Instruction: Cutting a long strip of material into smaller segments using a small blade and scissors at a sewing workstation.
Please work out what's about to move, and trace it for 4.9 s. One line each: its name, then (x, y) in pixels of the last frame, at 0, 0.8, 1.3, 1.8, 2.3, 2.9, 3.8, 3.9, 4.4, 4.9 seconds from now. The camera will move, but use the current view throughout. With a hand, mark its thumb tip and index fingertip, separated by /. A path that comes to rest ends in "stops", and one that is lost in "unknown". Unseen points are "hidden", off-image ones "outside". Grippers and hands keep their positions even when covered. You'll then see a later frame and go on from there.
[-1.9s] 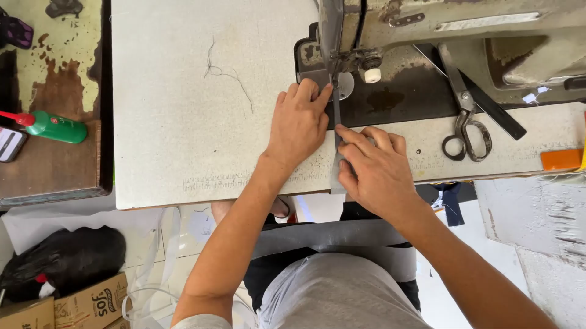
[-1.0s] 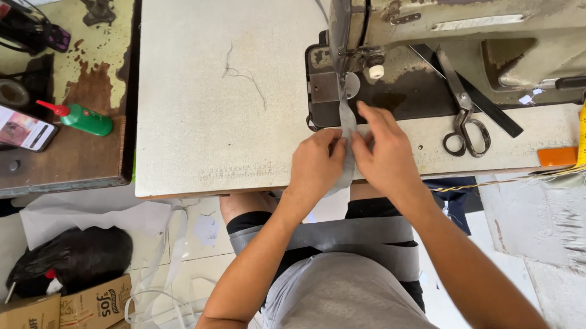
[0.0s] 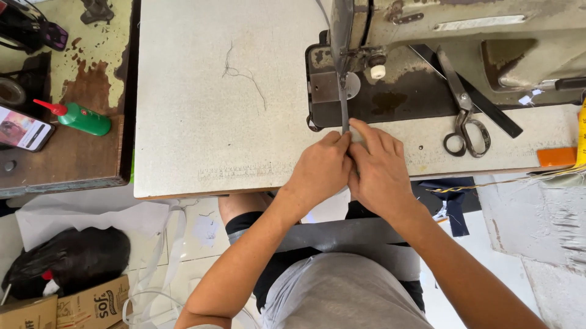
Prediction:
left hand: (343, 156)/(349, 137) (327, 106)/(329, 86) (336, 140)/(339, 134) (338, 148)/(339, 131) (345, 154)/(349, 136) (328, 105)/(337, 84) (342, 147)/(341, 133) (338, 149)/(338, 132) (343, 156)/(347, 133) (326, 105)/(336, 85)
right hand: (352, 165)/(351, 153) (338, 128)/(338, 117) (345, 142)/(357, 112) (350, 162)/(347, 133) (350, 160)/(350, 150) (348, 131)/(348, 122) (354, 155)/(353, 131) (354, 160)/(349, 135) (350, 163)/(348, 151) (348, 142)/(346, 131)

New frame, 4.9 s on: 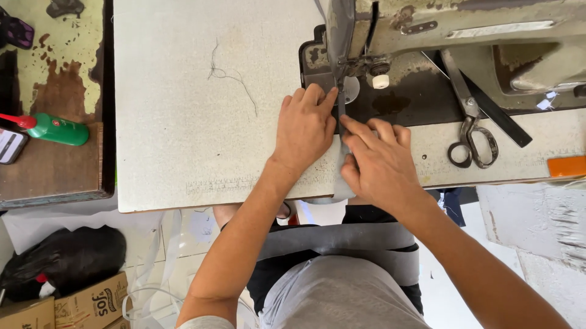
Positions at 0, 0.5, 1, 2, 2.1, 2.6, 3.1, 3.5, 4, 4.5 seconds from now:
left hand: (325, 113)/(336, 91) (336, 154)/(337, 147) (339, 163)/(338, 145) (326, 113)/(336, 93) (327, 112)/(337, 92) (337, 136)/(339, 121) (342, 159)/(340, 148) (337, 164)/(342, 147) (325, 121)/(331, 105) (326, 115)/(337, 93)
right hand: (349, 156)/(348, 142) (350, 144)/(343, 115) (353, 173)/(350, 148) (350, 160)/(351, 151) (351, 154)/(350, 145) (348, 135)/(350, 128) (349, 168)/(348, 146) (348, 183)/(344, 152) (352, 172)/(347, 165) (348, 147)/(349, 141)

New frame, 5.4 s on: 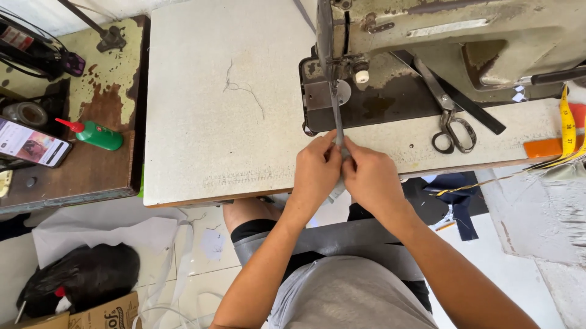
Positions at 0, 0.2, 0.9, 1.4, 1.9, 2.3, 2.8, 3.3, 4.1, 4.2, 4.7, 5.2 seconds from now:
left hand: (336, 149)/(337, 133) (337, 150)/(341, 134) (323, 113)/(332, 94) (336, 139)/(334, 132) (332, 147)/(331, 134) (335, 151)/(341, 137) (322, 113)/(330, 97) (324, 117)/(331, 99) (333, 152)/(335, 136) (334, 151)/(337, 137) (319, 121)/(327, 108) (328, 114)/(332, 97)
right hand: (346, 160)/(342, 138) (349, 165)/(341, 144) (346, 148)/(345, 138) (343, 129)/(340, 115) (348, 160)/(347, 137) (351, 173)/(341, 145) (345, 155)/(342, 145) (341, 132)/(340, 122) (345, 166)/(341, 147) (346, 169)/(339, 148) (348, 161)/(343, 151) (342, 133)/(341, 121)

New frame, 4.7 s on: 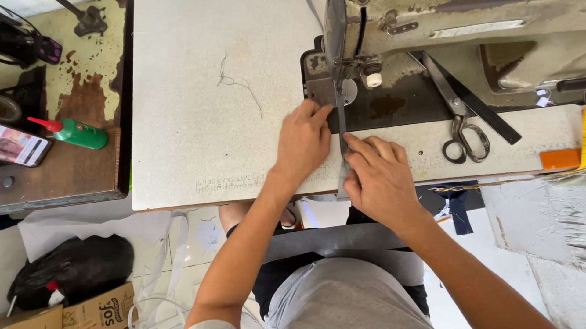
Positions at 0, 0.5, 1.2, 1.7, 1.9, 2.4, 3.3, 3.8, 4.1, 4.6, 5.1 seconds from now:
long grey fabric strip: (343, 139) (340, 142) (344, 149) (343, 136) (341, 138) (340, 144) (341, 145) (343, 124) (341, 123) (337, 170) (339, 145)
left hand: (321, 124)/(330, 109) (331, 116)/(336, 97) (336, 156)/(337, 142) (339, 159)/(346, 147) (325, 121)/(331, 105) (330, 120)/(336, 101) (336, 137)/(335, 132) (341, 141)/(346, 131) (342, 142)/(347, 131) (339, 121)/(345, 108) (332, 129)/(333, 118)
right hand: (353, 170)/(348, 159) (347, 138)/(346, 125) (348, 168)/(346, 145) (351, 169)/(347, 158) (352, 165)/(348, 159) (350, 146)/(349, 143) (348, 140)/(347, 132) (350, 156)/(345, 149) (351, 158)/(346, 143) (350, 135)/(344, 119) (350, 139)/(365, 116)

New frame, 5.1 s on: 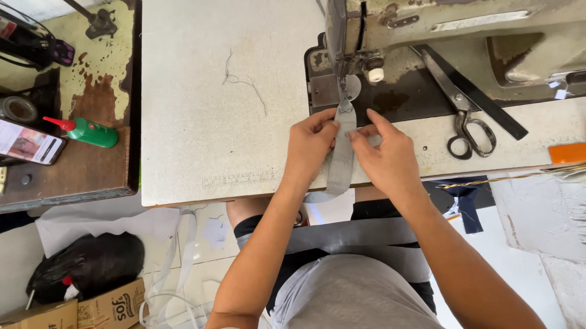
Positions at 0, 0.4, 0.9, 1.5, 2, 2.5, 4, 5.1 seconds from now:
long grey fabric strip: (343, 142) (344, 128) (345, 110) (343, 165) (343, 166) (341, 167) (340, 140) (342, 143)
left hand: (337, 126)/(338, 115) (338, 131)/(338, 116) (344, 137)/(348, 117) (342, 119)/(346, 97) (342, 122)/(346, 108) (341, 124)/(346, 101) (325, 56)/(331, 60) (340, 132)/(340, 132)
right hand: (355, 135)/(369, 112) (352, 143)/(345, 121) (351, 144)/(346, 130) (348, 130)/(343, 108) (349, 136)/(347, 119) (350, 133)/(351, 123) (345, 126)/(348, 110) (346, 143)/(357, 124)

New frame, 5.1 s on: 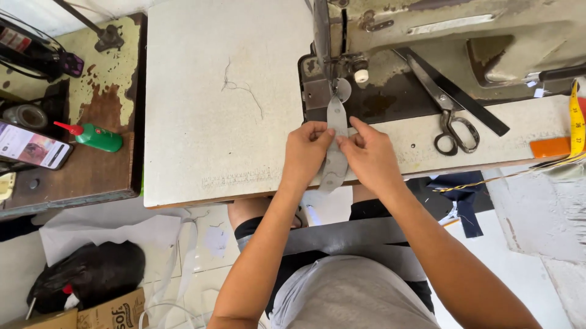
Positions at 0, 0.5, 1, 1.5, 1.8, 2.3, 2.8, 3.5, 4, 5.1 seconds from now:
long grey fabric strip: (336, 142) (339, 118) (342, 134) (343, 133) (343, 144) (340, 131) (341, 136) (336, 139) (340, 143) (339, 132)
left hand: (333, 131)/(334, 132) (337, 139)/(342, 126) (336, 134)/(340, 114) (334, 142)/(337, 121) (338, 153)/(332, 133) (337, 152)/(339, 135) (318, 113)/(325, 98) (322, 111)/(331, 93) (332, 148)/(334, 145) (325, 109)/(330, 92)
right hand: (339, 141)/(350, 123) (348, 151)/(343, 139) (345, 143)/(348, 134) (346, 141)/(344, 119) (349, 151)/(362, 126) (349, 165)/(341, 145) (349, 161)/(345, 152) (339, 131)/(342, 120) (346, 151)/(359, 126) (348, 159)/(345, 150)

